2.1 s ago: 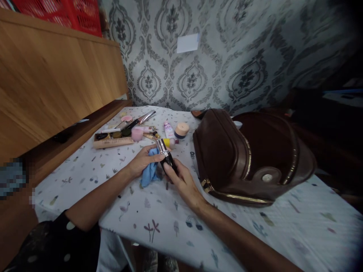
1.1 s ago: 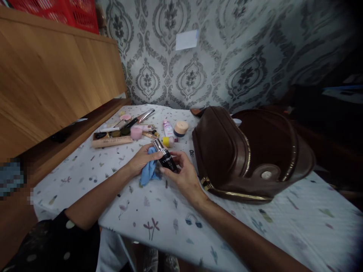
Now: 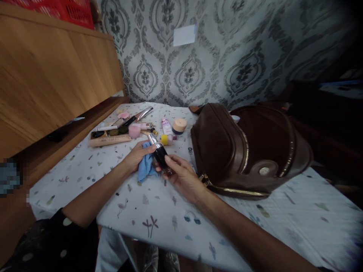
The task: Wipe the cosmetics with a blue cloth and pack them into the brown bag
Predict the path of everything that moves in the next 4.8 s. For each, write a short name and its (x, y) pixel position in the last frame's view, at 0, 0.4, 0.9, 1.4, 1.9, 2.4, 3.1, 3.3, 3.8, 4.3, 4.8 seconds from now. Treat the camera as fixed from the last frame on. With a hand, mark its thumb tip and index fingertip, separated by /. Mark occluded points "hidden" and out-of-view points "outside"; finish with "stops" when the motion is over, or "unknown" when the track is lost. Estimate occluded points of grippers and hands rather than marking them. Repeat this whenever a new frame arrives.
blue cloth: (146, 165) (150, 160) (150, 151) (151, 156) (151, 158) (150, 160) (158, 159) (151, 161) (148, 162) (144, 162) (149, 171)
black bottle with silver cap: (159, 153) (165, 148) (165, 147) (160, 150) (160, 151) (159, 151) (169, 148) (164, 149) (161, 147) (158, 150) (165, 167)
left hand: (158, 146)/(159, 146) (151, 146)/(152, 136) (152, 138)/(150, 134) (160, 146)/(159, 144) (160, 146)/(160, 146) (158, 144)/(162, 145) (163, 146)/(165, 140) (157, 143)/(165, 145) (154, 140)/(160, 136) (155, 140)/(166, 143) (165, 150)/(163, 159)
right hand: (163, 158)/(162, 158) (166, 155)/(167, 155) (167, 155)/(168, 153) (162, 158)/(159, 160) (161, 160)/(164, 160) (162, 159)/(162, 162) (162, 159)/(171, 158) (160, 161)/(164, 160) (163, 158)/(166, 159) (161, 158)/(159, 164) (172, 152)/(174, 150)

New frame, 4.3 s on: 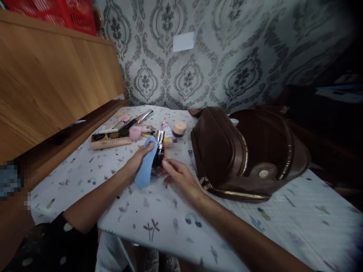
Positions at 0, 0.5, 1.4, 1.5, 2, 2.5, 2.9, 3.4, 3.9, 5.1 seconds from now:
blue cloth: (146, 165) (150, 174) (151, 172) (151, 172) (151, 172) (153, 172) (153, 173) (153, 172) (152, 173) (148, 155)
black bottle with silver cap: (159, 153) (163, 169) (286, 107) (263, 119) (242, 128) (241, 130) (242, 129) (242, 130) (245, 128) (245, 128)
left hand: (157, 143)/(167, 145) (167, 152)/(164, 162) (169, 157)/(164, 152) (169, 156)/(164, 151) (169, 156)/(164, 151) (170, 156)/(165, 153) (169, 157)/(166, 155) (170, 156)/(166, 155) (169, 157)/(166, 154) (159, 144)/(154, 143)
right hand: (163, 161)/(160, 167) (173, 155)/(175, 153) (308, 83)/(313, 81) (273, 103)/(277, 97) (252, 123)/(250, 116) (253, 123)/(244, 114) (248, 120)/(245, 112) (248, 123)/(246, 115) (265, 101)/(257, 109) (142, 180)/(139, 182)

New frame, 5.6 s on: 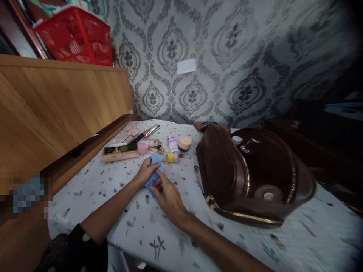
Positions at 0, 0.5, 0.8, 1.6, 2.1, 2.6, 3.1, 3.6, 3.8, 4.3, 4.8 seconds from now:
blue cloth: (153, 172) (146, 166) (146, 164) (148, 166) (115, 153) (119, 158) (111, 157) (114, 163) (114, 171) (124, 182) (131, 198)
glittery gold square compact: (110, 150) (110, 150) (110, 150) (110, 150) hidden hidden hidden (121, 159) (124, 166) (133, 175) (151, 194)
small round pink jar: (142, 148) (144, 147) (146, 146) (154, 154) (149, 161) stops
long beige cosmetic tube: (121, 156) (121, 156) (121, 156) (121, 156) (125, 156) (145, 154) stops
left hand: (162, 162)/(162, 161) (145, 156)/(146, 151) (146, 154)/(147, 150) (151, 160)/(148, 161) (113, 145)/(114, 144) (116, 150)/(115, 148) (110, 150)/(109, 149) (116, 157)/(113, 155) (117, 162)/(114, 165) (129, 185)/(124, 177) (136, 205)/(139, 183)
right hand: (153, 187)/(154, 172) (154, 188)/(152, 193) (155, 188)/(153, 194) (155, 188)/(153, 193) (155, 188)/(153, 194) (155, 188)/(153, 194) (152, 191)/(148, 191) (154, 191)/(149, 192) (153, 191)/(149, 192) (151, 190)/(148, 187) (153, 209)/(154, 178)

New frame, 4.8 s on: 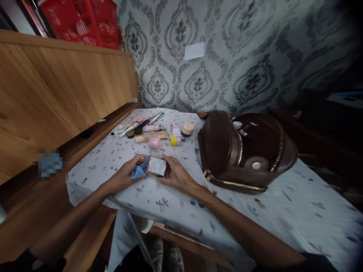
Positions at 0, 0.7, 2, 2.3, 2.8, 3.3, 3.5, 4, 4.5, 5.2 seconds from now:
blue cloth: (140, 169) (143, 170) (143, 158) (150, 158) (152, 164) (161, 166) (163, 157) (159, 145) (155, 157) (159, 149)
glittery gold square compact: (157, 167) (162, 165) (161, 165) (163, 164) (171, 158) (175, 157) (174, 159) (169, 159) stops
left hand: (145, 175)/(147, 158) (144, 168)/(148, 164) (144, 155)/(144, 153) (153, 159)/(155, 158) (154, 162)/(155, 161) (163, 164)/(164, 163) (161, 158)/(167, 151) (155, 149)/(165, 143) (155, 156)/(160, 154) (154, 156)/(166, 150)
right hand: (158, 179)/(160, 155) (163, 176)/(164, 152) (163, 177)/(161, 155) (164, 174)/(164, 153) (168, 167)/(173, 144) (167, 165)/(173, 146) (166, 167)/(171, 146) (167, 168)/(164, 157) (167, 167)/(164, 154) (168, 168)/(164, 152)

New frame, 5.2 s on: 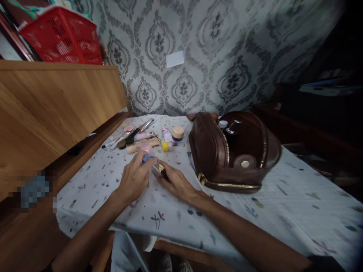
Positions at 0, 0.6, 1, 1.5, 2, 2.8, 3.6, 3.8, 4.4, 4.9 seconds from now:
blue cloth: (148, 159) (139, 167) (140, 162) (158, 169) (142, 162) (144, 161) (155, 164) (155, 164) (155, 183) (146, 161)
glittery gold square compact: (159, 169) (156, 171) (158, 171) (159, 168) (160, 166) (158, 169) (164, 171) (159, 176) (154, 171) (153, 174)
left hand: (143, 166)/(156, 159) (138, 169)/(147, 162) (136, 170)/(147, 163) (153, 177)/(165, 168) (141, 170)/(150, 158) (142, 170)/(150, 161) (151, 169)/(162, 161) (153, 167)/(162, 160) (151, 189)/(160, 191) (143, 166)/(152, 160)
right hand: (160, 177)/(154, 161) (161, 173)/(160, 162) (160, 178)/(165, 178) (162, 176)/(162, 177) (162, 174)/(160, 160) (161, 176)/(159, 173) (162, 176)/(156, 165) (162, 172)/(155, 163) (159, 170)/(158, 168) (159, 177)/(159, 173)

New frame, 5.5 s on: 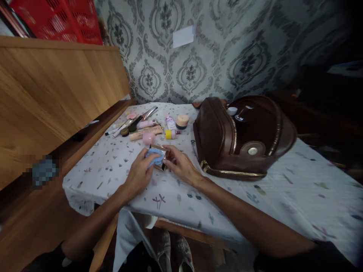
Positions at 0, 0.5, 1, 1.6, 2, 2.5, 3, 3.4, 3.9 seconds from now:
blue cloth: (155, 158) (143, 158) (150, 159) (155, 164) (155, 159) (151, 161) (176, 127) (222, 101) (206, 124)
glittery gold square compact: (160, 158) (158, 157) (162, 157) (168, 158) (169, 161) (169, 162) (207, 123) (263, 102) (252, 126)
left hand: (150, 163)/(159, 156) (143, 159)/(147, 153) (154, 159)/(153, 151) (154, 165)/(159, 160) (159, 157)/(159, 153) (157, 158)/(153, 154) (180, 122)/(177, 117) (231, 94)/(225, 87) (208, 120)/(207, 117)
right hand: (163, 160)/(161, 148) (163, 159)/(161, 148) (165, 149)/(161, 142) (170, 144)/(161, 144) (162, 159)/(161, 144) (166, 169)/(166, 157) (206, 132)/(203, 113) (262, 104)/(260, 91) (255, 122)/(241, 117)

